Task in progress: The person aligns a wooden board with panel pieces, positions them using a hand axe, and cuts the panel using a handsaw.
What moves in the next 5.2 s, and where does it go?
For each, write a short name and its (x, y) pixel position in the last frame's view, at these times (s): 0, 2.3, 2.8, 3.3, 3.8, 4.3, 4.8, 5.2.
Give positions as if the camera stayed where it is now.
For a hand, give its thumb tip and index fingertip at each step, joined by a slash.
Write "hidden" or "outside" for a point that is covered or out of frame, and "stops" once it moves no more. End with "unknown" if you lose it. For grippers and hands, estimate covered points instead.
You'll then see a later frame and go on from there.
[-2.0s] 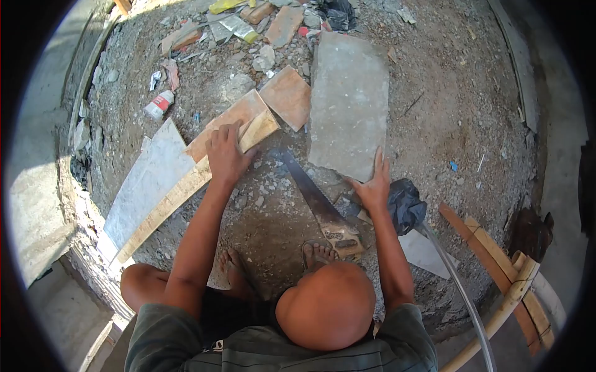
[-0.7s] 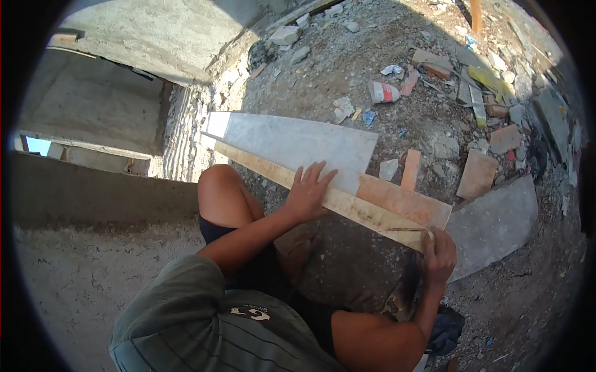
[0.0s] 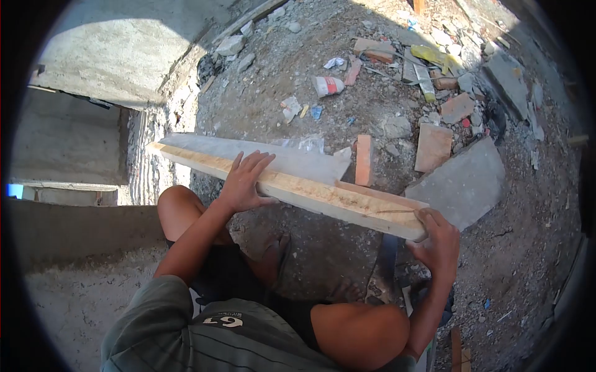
long grey panel with wooden batten: (289, 175) hidden (579, 158) (540, 206) (517, 225) (446, 233) (428, 215) (422, 228)

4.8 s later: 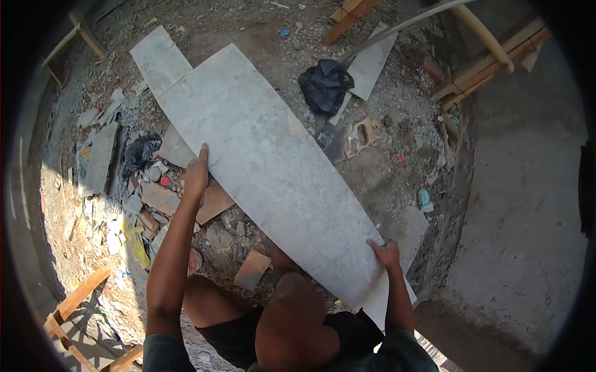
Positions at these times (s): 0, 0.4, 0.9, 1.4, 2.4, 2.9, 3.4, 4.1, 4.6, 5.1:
long grey panel with wooden batten: (265, 167) (278, 160) (280, 163) (288, 162) (286, 166) (286, 176) (300, 157) (280, 149) (317, 141) (310, 142)
grey rectangular concrete slab: (182, 149) (182, 149) (182, 149) (182, 149) (182, 149) (182, 149) (197, 150) (199, 139) (215, 133) (215, 133)
handsaw with wooden handle: (343, 144) (343, 144) (343, 144) (343, 144) (351, 162) (364, 199) (337, 201) stops
left hand: (205, 145)/(214, 160) (229, 153)/(232, 174) (232, 156)/(219, 162) (248, 158)/(226, 160) (245, 159)/(237, 163) (246, 159)/(221, 157) (188, 154)/(173, 166) (211, 151)/(200, 152) (253, 178)/(241, 166) (238, 160)/(217, 154)
right hand: (368, 243)/(375, 241) (377, 248)/(380, 249) (376, 243)/(377, 243) (378, 249)/(382, 246) (388, 160)/(383, 146) (403, 214)/(407, 214) (381, 232)/(379, 243) (357, 223)/(358, 229) (383, 218)/(377, 220) (370, 194)/(368, 198)

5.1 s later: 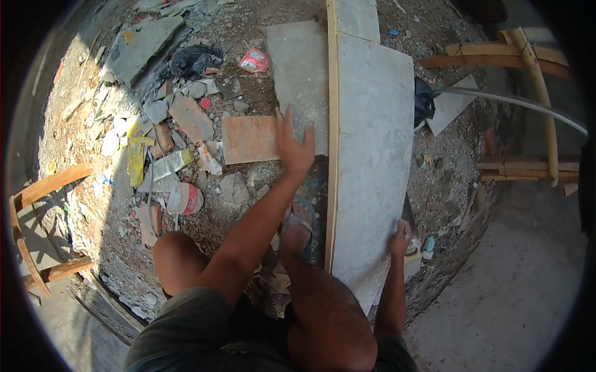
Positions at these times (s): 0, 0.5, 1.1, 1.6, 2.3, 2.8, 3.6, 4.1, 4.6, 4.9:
long grey panel with wooden batten: (371, 144) (367, 153) (357, 156) (342, 161) (337, 163) (348, 176) (350, 186) (356, 177) (351, 160) (356, 153)
grey rectangular concrete slab: (302, 86) (303, 84) (293, 85) (279, 94) (273, 97) (272, 85) stops
handsaw with wooden handle: (410, 223) (410, 223) (410, 223) (410, 223) (410, 223) (416, 241) (499, 297) (544, 332) (521, 222) (507, 172)
left hand: (309, 125)/(290, 106) (307, 126)/(304, 108) (302, 120)/(292, 127) (287, 123)/(279, 131) (279, 124)/(262, 117) (332, 118)/(316, 91) (329, 117)/(316, 90) (331, 119)/(321, 91) (328, 118)/(317, 90) (327, 117)/(316, 88)
right hand: (400, 221)/(395, 223) (396, 189)/(400, 190) (388, 189)/(394, 190) (381, 199)/(389, 198) (396, 216)/(398, 215) (403, 262)/(409, 255) (479, 264)/(476, 259) (460, 231)/(455, 230) (401, 200)/(403, 207) (394, 181)/(396, 189)

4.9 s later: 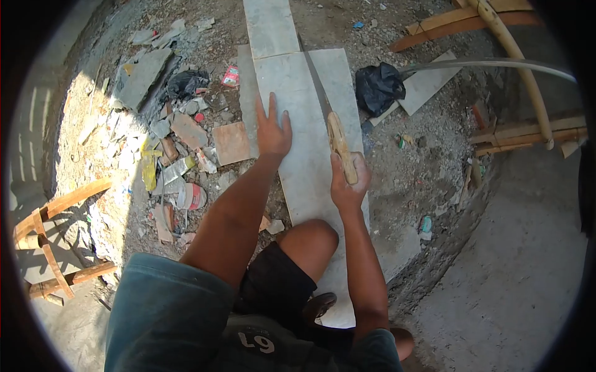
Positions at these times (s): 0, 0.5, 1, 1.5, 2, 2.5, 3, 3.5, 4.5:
handsaw with wooden handle: (329, 112) (328, 106) (309, 52) (312, 56) (306, 56) (312, 61) stops
right hand: (333, 155)/(339, 162) (336, 155)/(343, 166) (308, 75)/(315, 85) (313, 87)/(318, 96) (309, 93)/(315, 101) (315, 92)/(321, 98) (308, 96)/(315, 106) (314, 91)/(319, 100) (311, 92)/(316, 101)

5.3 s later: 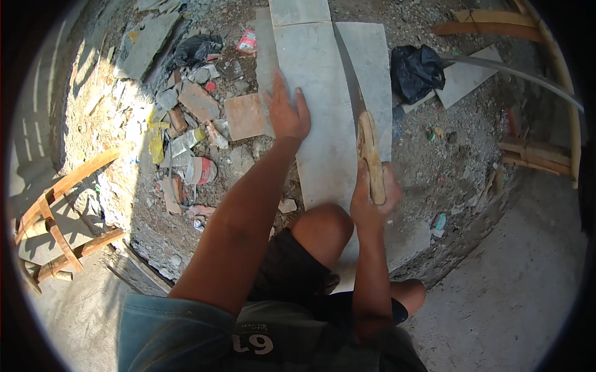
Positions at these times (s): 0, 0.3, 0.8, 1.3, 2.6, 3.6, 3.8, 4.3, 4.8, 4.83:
handsaw with wooden handle: (360, 107) (358, 80) (357, 89) (361, 105) (352, 66) (352, 71) (348, 73) (348, 72) (347, 76) (348, 81)
right hand: (358, 146)/(361, 157) (357, 121)/(363, 132) (358, 133)/(362, 143) (361, 148)/(366, 158) (350, 102)/(354, 113) (351, 104)/(360, 106) (351, 106)/(360, 93) (356, 109)/(360, 92) (356, 120)/(361, 100) (357, 126)/(362, 106)

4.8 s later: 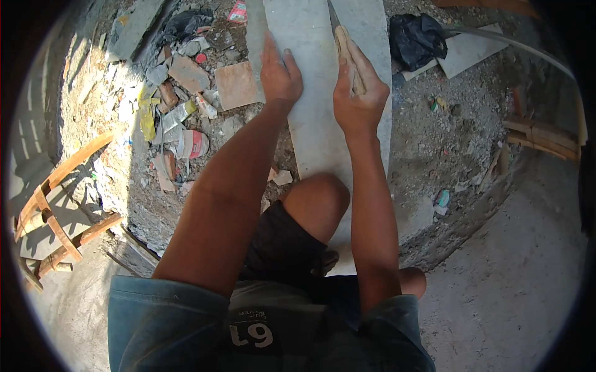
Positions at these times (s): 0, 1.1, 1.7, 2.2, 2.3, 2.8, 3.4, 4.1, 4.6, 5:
long grey panel with wooden batten: (330, 85) (334, 86) (336, 84) (335, 87) (334, 88) (334, 90) (336, 93) (338, 94) (334, 90) (330, 98)
handsaw with wooden handle: (339, 33) (357, 99) (361, 145) (361, 148) (351, 95) (349, 86) (354, 128) (360, 176) (346, 102) (342, 106)
right hand: (350, 79)/(356, 58) (368, 150)/(372, 127) (366, 196)/(372, 175) (366, 194)/(371, 174) (362, 148)/(366, 129) (357, 137)/(361, 116) (358, 174)/(363, 154) (363, 230)/(369, 210) (349, 149)/(354, 130) (343, 146)/(351, 129)

